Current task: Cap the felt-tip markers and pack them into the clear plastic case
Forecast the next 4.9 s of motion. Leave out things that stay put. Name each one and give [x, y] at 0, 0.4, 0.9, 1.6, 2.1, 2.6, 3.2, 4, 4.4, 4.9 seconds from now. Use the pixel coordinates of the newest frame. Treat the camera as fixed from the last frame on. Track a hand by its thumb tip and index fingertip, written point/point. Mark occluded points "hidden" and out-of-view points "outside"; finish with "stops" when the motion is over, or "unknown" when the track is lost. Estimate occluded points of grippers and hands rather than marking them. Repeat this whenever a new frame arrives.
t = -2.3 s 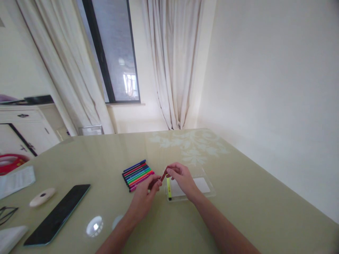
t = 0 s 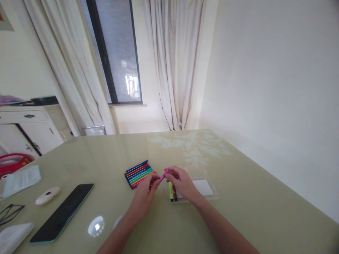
pink marker: [160, 179] [167, 182] [172, 178] [177, 185] [177, 187] [177, 182] stops
magenta marker: [150, 175] [150, 175] [150, 175] [150, 175] [150, 175] [155, 177] [186, 177] [179, 186] [180, 187] [182, 189]
left hand: [160, 179]/[161, 180] [166, 183]/[168, 178] [170, 185]/[173, 181] [171, 202]/[179, 193] [166, 191]/[170, 185] [154, 180]/[154, 182] [175, 204]/[181, 192] stops
right hand: [166, 174]/[165, 173] [170, 167]/[171, 168] [172, 165]/[172, 165] [175, 173]/[174, 173] [176, 173]/[175, 176] [170, 173]/[169, 173] [183, 164]/[181, 163] [177, 174]/[178, 173] stops

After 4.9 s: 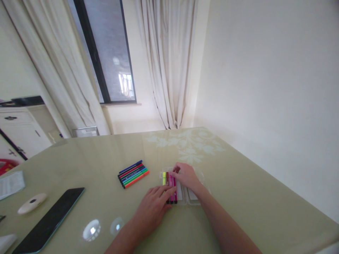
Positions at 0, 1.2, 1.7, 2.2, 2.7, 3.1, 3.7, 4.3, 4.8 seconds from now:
magenta marker: [174, 188] [166, 183] stops
orange marker: [137, 179] [155, 181] [178, 177] [171, 188] [169, 186] stops
bright green marker: [136, 177] [136, 177] [136, 177] [136, 177] [139, 177] [154, 184] [177, 182] [174, 187] [173, 189]
left hand: [167, 203]/[177, 192] [158, 181]/[157, 178] [171, 205]/[175, 190] [169, 204]/[176, 194] [136, 180]/[137, 179] [157, 182]/[157, 180] [169, 206]/[173, 189] [166, 205]/[179, 198] [172, 206]/[177, 199]
right hand: [172, 171]/[174, 172] [162, 170]/[160, 171] [177, 163]/[176, 162] [172, 174]/[171, 174] [172, 170]/[171, 170] [161, 171]/[160, 170] [173, 162]/[177, 165] [171, 172]/[173, 175] [172, 173]/[172, 173]

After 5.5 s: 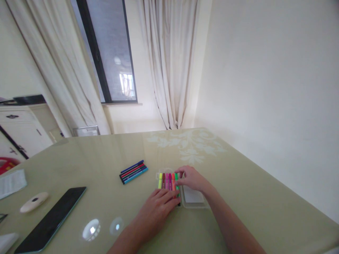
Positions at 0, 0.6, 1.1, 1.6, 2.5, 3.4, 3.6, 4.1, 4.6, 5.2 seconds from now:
bright green marker: [177, 186] [170, 190] stops
light blue marker: [136, 176] [136, 176] [143, 175] [161, 180] [179, 189] [175, 194] [177, 189] stops
dark purple marker: [135, 174] [135, 174] [135, 174] [135, 174] [135, 174] [135, 174] [139, 171] [154, 174] [172, 172] [184, 184]
clear plastic marker case: [181, 190] [176, 189] [173, 190] stops
left hand: [171, 207]/[182, 201] [155, 185]/[157, 183] [140, 177]/[141, 176] [161, 183]/[163, 177] [172, 207]/[178, 191] [154, 184]/[159, 177] [133, 178]/[136, 172] [152, 178]/[155, 175] [165, 187]/[168, 177] [174, 207]/[178, 187]
right hand: [176, 183]/[174, 176] [170, 186]/[168, 181] [166, 178]/[165, 173] [167, 167]/[165, 169] [174, 165]/[174, 167] [173, 175]/[170, 175] [173, 174]/[170, 176] [173, 173]/[170, 176] [170, 173]/[168, 170] [176, 173]/[175, 168]

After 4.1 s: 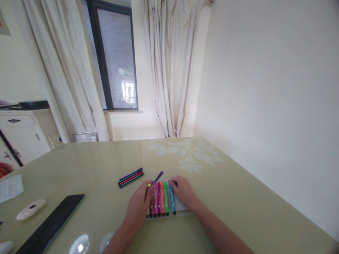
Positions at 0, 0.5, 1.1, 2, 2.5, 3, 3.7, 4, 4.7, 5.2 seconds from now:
dark purple marker: [156, 180] [171, 177] [182, 189] [179, 196] stops
dark green marker: [132, 181] [132, 181] [132, 181] [132, 181] [139, 180] [177, 181] [181, 192] [179, 194] stops
red marker: [131, 179] [131, 179] [131, 179] [131, 179] [131, 179] [131, 179] [131, 179] [131, 179] [137, 177] [169, 183]
left hand: [151, 186]/[154, 184] [163, 195]/[166, 185] [171, 217]/[176, 196] [157, 196]/[161, 192] [130, 185]/[130, 185] [169, 201]/[171, 194] [172, 215]/[177, 200] [170, 215]/[179, 204] [128, 184]/[130, 180] [161, 191]/[166, 193]
right hand: [171, 182]/[168, 185] [168, 181]/[167, 178] [174, 182]/[173, 177] [174, 188]/[171, 185] [174, 188]/[171, 185] [176, 174]/[175, 172] [176, 179]/[177, 178] [173, 184]/[172, 183] [175, 184]/[172, 181] [168, 181]/[165, 182]

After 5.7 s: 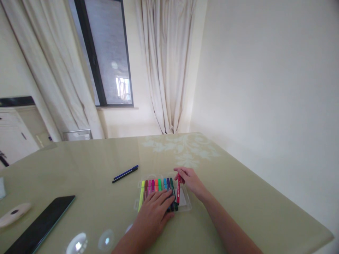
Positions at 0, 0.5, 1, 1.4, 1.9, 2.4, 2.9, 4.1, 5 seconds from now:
red marker: [179, 190] [175, 193] [180, 199] stops
black marker: [125, 175] [125, 175] [134, 176] [141, 177] [162, 185] [166, 184] [170, 184] [175, 191] [175, 191]
dark blue marker: [126, 172] [126, 172] [126, 172] [140, 175] [133, 179] [133, 179] [133, 179] [133, 178] [186, 188]
left hand: [172, 212]/[177, 196] [173, 213]/[182, 200] [124, 180]/[125, 177] [132, 183]/[133, 183] [158, 188]/[158, 186] [164, 193]/[165, 186] [166, 197]/[170, 185] [126, 180]/[126, 180] [180, 217]/[186, 199]
right hand: [177, 168]/[173, 171] [173, 179]/[171, 180] [173, 176]/[171, 175] [168, 180]/[165, 180] [164, 179]/[162, 185] [170, 173]/[167, 173] [171, 171]/[170, 173] [177, 177]/[174, 178] [180, 168]/[177, 168]

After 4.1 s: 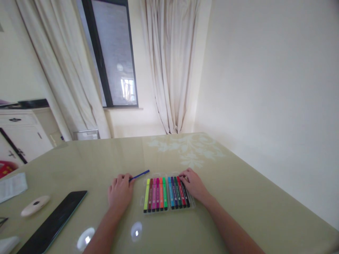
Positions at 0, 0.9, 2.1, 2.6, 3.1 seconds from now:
dark blue marker: [139, 176] [191, 187] [182, 187] stops
clear plastic marker case: [168, 193] [168, 193] [162, 188] stops
black smartphone: [55, 222] [55, 222] [55, 222] [57, 209] [60, 196]
left hand: [133, 178]/[133, 178] [185, 215]/[191, 198] [116, 182]/[111, 176] unknown
right hand: [182, 176]/[178, 177] [185, 167]/[181, 168] [182, 176]/[178, 175] stops

